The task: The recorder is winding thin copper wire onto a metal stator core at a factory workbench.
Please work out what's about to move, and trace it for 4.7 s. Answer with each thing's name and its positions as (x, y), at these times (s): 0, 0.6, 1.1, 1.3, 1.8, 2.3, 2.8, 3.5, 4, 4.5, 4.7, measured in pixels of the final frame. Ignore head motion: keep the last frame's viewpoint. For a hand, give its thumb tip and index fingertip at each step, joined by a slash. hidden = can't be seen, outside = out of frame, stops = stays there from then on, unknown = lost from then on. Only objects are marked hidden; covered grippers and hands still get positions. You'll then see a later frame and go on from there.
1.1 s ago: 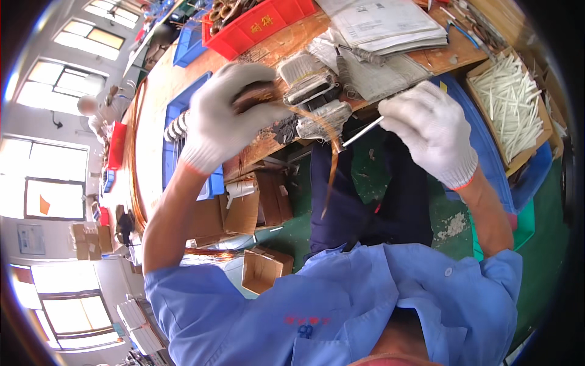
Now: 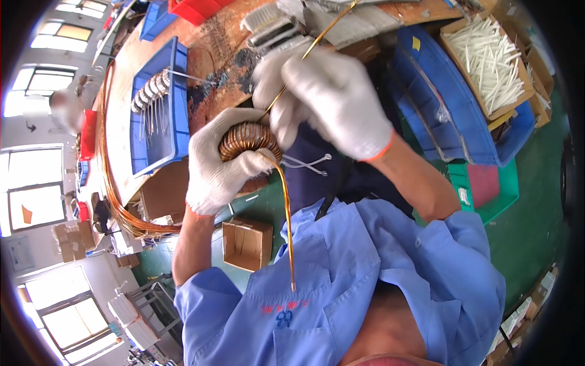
copper-wound ring core with leads: (250, 144) (294, 152) (305, 159) (323, 173) (312, 167) (320, 173) (327, 198) (331, 194) (287, 154) (284, 56) (262, 31)
left hand: (278, 160)/(260, 123) (313, 143)/(307, 140) (329, 168)/(311, 146) (339, 181)/(324, 158) (334, 177)/(317, 152) (337, 183)/(334, 163) (343, 206)/(350, 184) (346, 200)/(345, 182) (272, 155)/(288, 130) (290, 89)/(265, 34) (275, 54)/(256, 31)
right hand: (296, 56)/(274, 71) (312, 112)/(300, 107) (331, 86)/(313, 105) (318, 76)/(308, 98) (315, 98)/(312, 101) (274, 62)/(282, 90) (299, 116)/(298, 114) (292, 104)/(301, 131) (314, 172)/(318, 132) (306, 57)/(311, 31) outside

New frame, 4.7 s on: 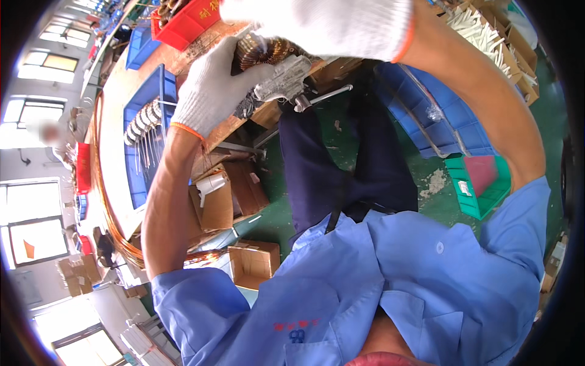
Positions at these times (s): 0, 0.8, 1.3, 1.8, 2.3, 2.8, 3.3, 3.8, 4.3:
metal vise handle: (327, 95) (301, 126) (263, 125) (328, 99) (329, 91) stops
thin copper wire strand: hidden hidden hidden hidden hidden hidden hidden (229, 139) (317, 151)
left hand: (273, 72)/(251, 49) (269, 81)/(252, 59) (259, 85)/(241, 85) (234, 108)/(226, 110) (177, 105)/(181, 121) (216, 100)/(209, 103) (200, 81)/(202, 92) (206, 82)/(207, 92) (201, 77)/(203, 84)
right hand: (276, 15)/(270, 1) (307, 131)/(300, 118) (271, 141)/(262, 130) (344, 87)/(344, 89) (338, 46)/(332, 36) (326, 50)/(316, 42) (341, 26)/(338, 23) (237, 154)/(241, 153) (393, 198)/(392, 197)

